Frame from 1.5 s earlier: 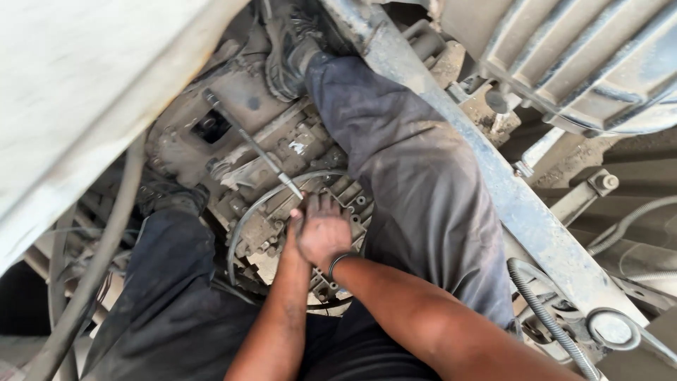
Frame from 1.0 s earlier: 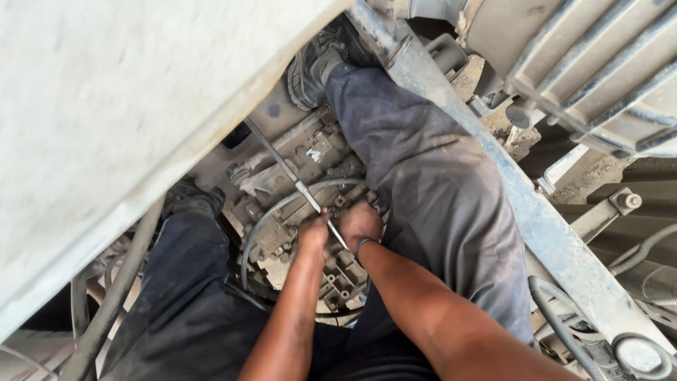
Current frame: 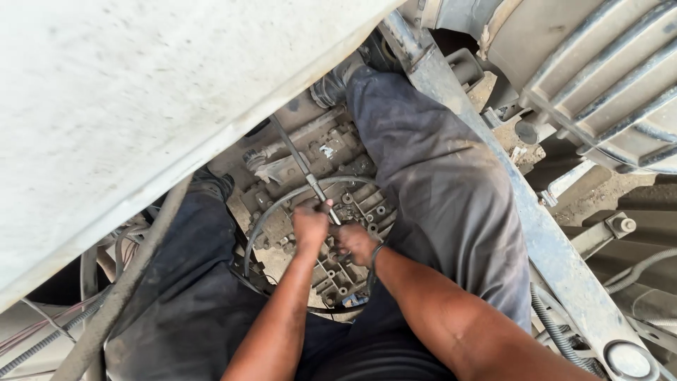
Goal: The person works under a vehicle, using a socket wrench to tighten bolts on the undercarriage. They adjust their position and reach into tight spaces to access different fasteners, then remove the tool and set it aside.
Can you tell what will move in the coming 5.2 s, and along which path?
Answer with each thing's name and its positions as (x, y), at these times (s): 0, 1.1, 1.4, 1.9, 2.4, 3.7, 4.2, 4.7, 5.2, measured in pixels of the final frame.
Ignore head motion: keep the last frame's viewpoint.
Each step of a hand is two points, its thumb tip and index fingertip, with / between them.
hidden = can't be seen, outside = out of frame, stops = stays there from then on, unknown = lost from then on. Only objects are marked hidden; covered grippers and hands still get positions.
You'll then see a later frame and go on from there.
long steel extension bar with socket: (288, 143) (273, 139) (281, 140) (272, 137) (281, 147) (267, 144) (276, 146) (286, 151) (285, 150)
L-shaped steel wrench handle: (334, 217) (320, 211) (324, 208) (318, 206) (330, 215) (311, 221) (330, 169) (300, 206) (298, 197)
left hand: (330, 200)/(326, 204) (311, 218)/(329, 215) (313, 219)/(335, 210) (328, 202)/(341, 205) (301, 168)/(312, 176) (286, 165)/(288, 166) (293, 157)/(299, 162) (296, 158)/(310, 167) (300, 161)/(311, 166)
right hand: (328, 226)/(332, 234) (312, 210)/(330, 222) (312, 226)/(331, 215) (336, 204)/(338, 205) (324, 204)/(329, 216) (324, 243)/(324, 246) (319, 188)/(319, 181) (314, 212)/(306, 197) (305, 201)/(303, 196)

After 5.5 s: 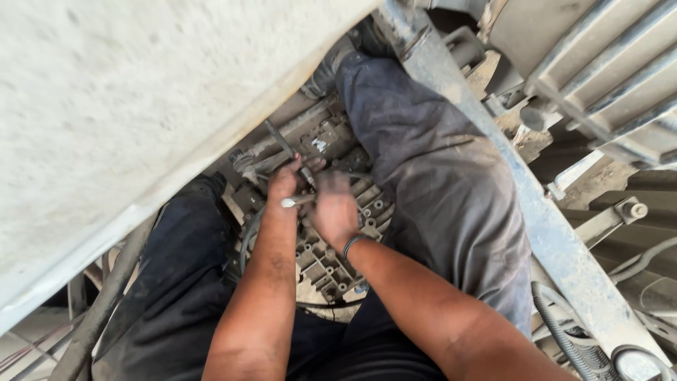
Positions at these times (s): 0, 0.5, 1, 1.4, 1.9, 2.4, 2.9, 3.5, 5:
long steel extension bar with socket: (286, 146) (279, 151) (283, 138) (279, 144) (287, 130) (280, 139) stops
L-shaped steel wrench handle: (304, 199) (294, 199) (351, 155) (361, 145) (290, 219) (292, 218) (286, 219) (328, 193) (290, 216)
left hand: (297, 157)/(307, 159) (294, 164)/(303, 167) (355, 172)/(348, 155) (365, 147)/(361, 134) (262, 223)/(262, 215) (276, 230)/(282, 224) (265, 225)/(268, 221) (340, 190)/(340, 191) (271, 227)/(278, 223)
right hand: (312, 199)/(321, 177) (308, 198)/(318, 193) (316, 182)/(311, 184) (322, 173)/(315, 182) (292, 164)/(306, 159) (289, 164)/(300, 170) (295, 173)/(305, 178) (298, 171)/(300, 180) (292, 170)/(302, 175)

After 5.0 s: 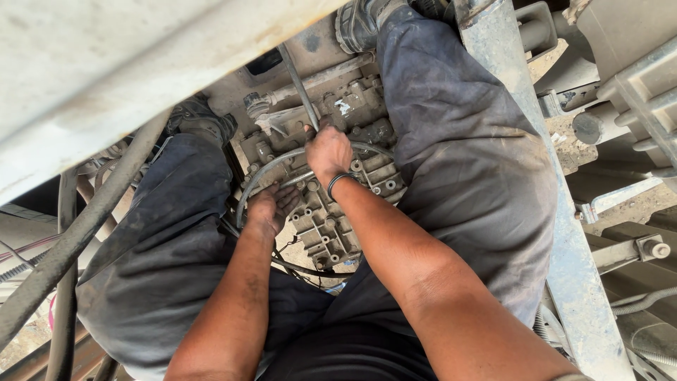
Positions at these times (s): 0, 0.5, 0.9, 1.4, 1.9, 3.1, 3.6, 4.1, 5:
long steel extension bar with socket: (300, 90) (307, 95) (314, 102) (303, 83) (300, 77) (292, 90) (303, 83) (298, 85) (293, 82)
L-shaped steel wrench handle: (296, 180) (295, 181) (337, 173) (351, 201) (301, 181) (310, 182) (287, 188) (287, 188) (333, 180)
left hand: (274, 186)/(282, 183) (260, 189)/(265, 184) (370, 187)/(340, 163) (288, 196)/(290, 181) (273, 187)/(278, 186) (307, 161)/(310, 161) (244, 171)/(247, 175) (256, 180)/(261, 181) (369, 176)/(310, 172)
right hand: (309, 131)/(318, 138) (312, 126)/(318, 129) (324, 118)/(331, 133) (312, 128)/(319, 137) (312, 126)/(322, 129) (304, 136)/(306, 148) (310, 132)/(318, 138) (308, 132)/(318, 141) (312, 124)/(311, 141)

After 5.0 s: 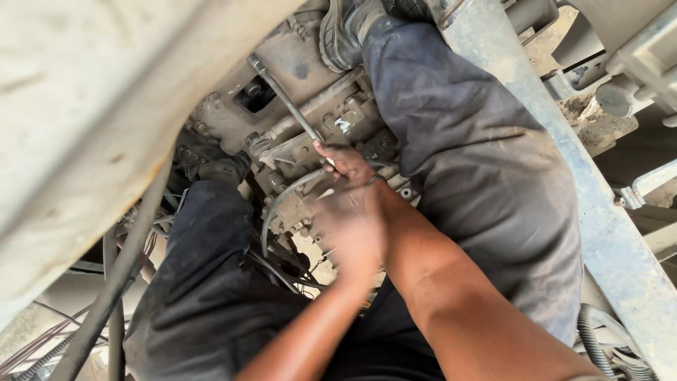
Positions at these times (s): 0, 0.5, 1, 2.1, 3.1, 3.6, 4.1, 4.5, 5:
long steel extension bar with socket: (288, 104) (257, 127) (248, 137) (283, 157) (288, 154) stops
L-shaped steel wrench handle: (344, 190) (295, 220) (253, 230) (312, 224) (313, 218) stops
left hand: (367, 187)/(307, 193) (281, 222)/(287, 235) (194, 216)/(200, 223) (205, 99)/(211, 102) (199, 77)/(200, 86) (201, 77)/(212, 85) (206, 76)/(199, 87) (204, 72)/(201, 79) (202, 70)/(201, 76)
right hand: (313, 141)/(317, 156) (277, 183)/(288, 182) (263, 183)/(278, 197) (307, 178)/(311, 177) (309, 177)/(312, 180) stops

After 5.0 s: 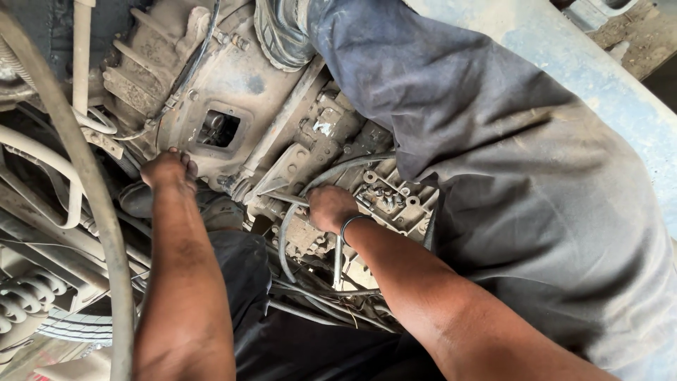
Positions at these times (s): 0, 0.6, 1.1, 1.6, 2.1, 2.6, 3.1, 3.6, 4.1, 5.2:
long steel extension bar with socket: (286, 197) (286, 197) (286, 196) (285, 197) (286, 199) (288, 198) (266, 237) (277, 247) (296, 250) (222, 341)
L-shaped steel wrench handle: (338, 254) (339, 254) (340, 253) (341, 256) (341, 258) (344, 255) (349, 286) (361, 301) (386, 318) outside
left hand: (171, 146)/(175, 150) (168, 150)/(180, 151) (174, 150)/(179, 147) (179, 152)/(176, 173) (182, 150)/(188, 151) (189, 151)/(188, 168) (237, 252)/(239, 249) (188, 379)/(186, 368) outside (247, 314)/(257, 310)
right hand: (319, 210)/(322, 209) (320, 208)/(322, 207) (319, 211)/(323, 208) (321, 212)/(323, 211) (322, 213)/(325, 213) (319, 212)/(321, 208) (319, 252)/(321, 245) (286, 280)/(286, 247) (342, 280)/(353, 274) outside/(312, 380)

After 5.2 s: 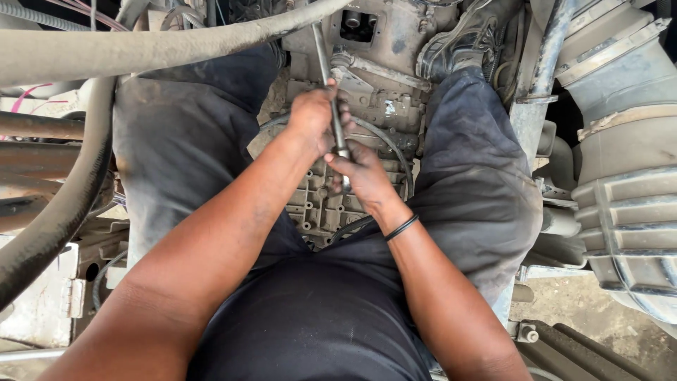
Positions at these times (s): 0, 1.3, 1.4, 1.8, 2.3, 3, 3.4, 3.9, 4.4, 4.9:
long steel extension bar with socket: (325, 69) (311, 86) (320, 87) (334, 98) (347, 98) (379, 172) (370, 184) (371, 187) (389, 186) (389, 186)
L-shaped steel wrench handle: (344, 169) (351, 165) (349, 170) (349, 163) (405, 159) (490, 149) (481, 155) (467, 149) (415, 152) (325, 120)
left hand: (333, 84)/(343, 92) (309, 67)/(330, 92) (311, 74)/(329, 101) (311, 87)/(326, 106) (321, 65)/(324, 87) (350, 187)/(336, 181) (345, 190)/(331, 176) (349, 155)/(353, 157) (350, 131)/(360, 136) (319, 61)/(321, 71)
right hand: (328, 155)/(333, 157) (333, 161)/(347, 172) (332, 164)/(343, 177) (331, 153)/(344, 165) (387, 140)/(402, 130) (489, 136)/(479, 141) (479, 142)/(470, 147) (460, 135)/(457, 150) (402, 140)/(403, 147) (350, 156)/(341, 141)

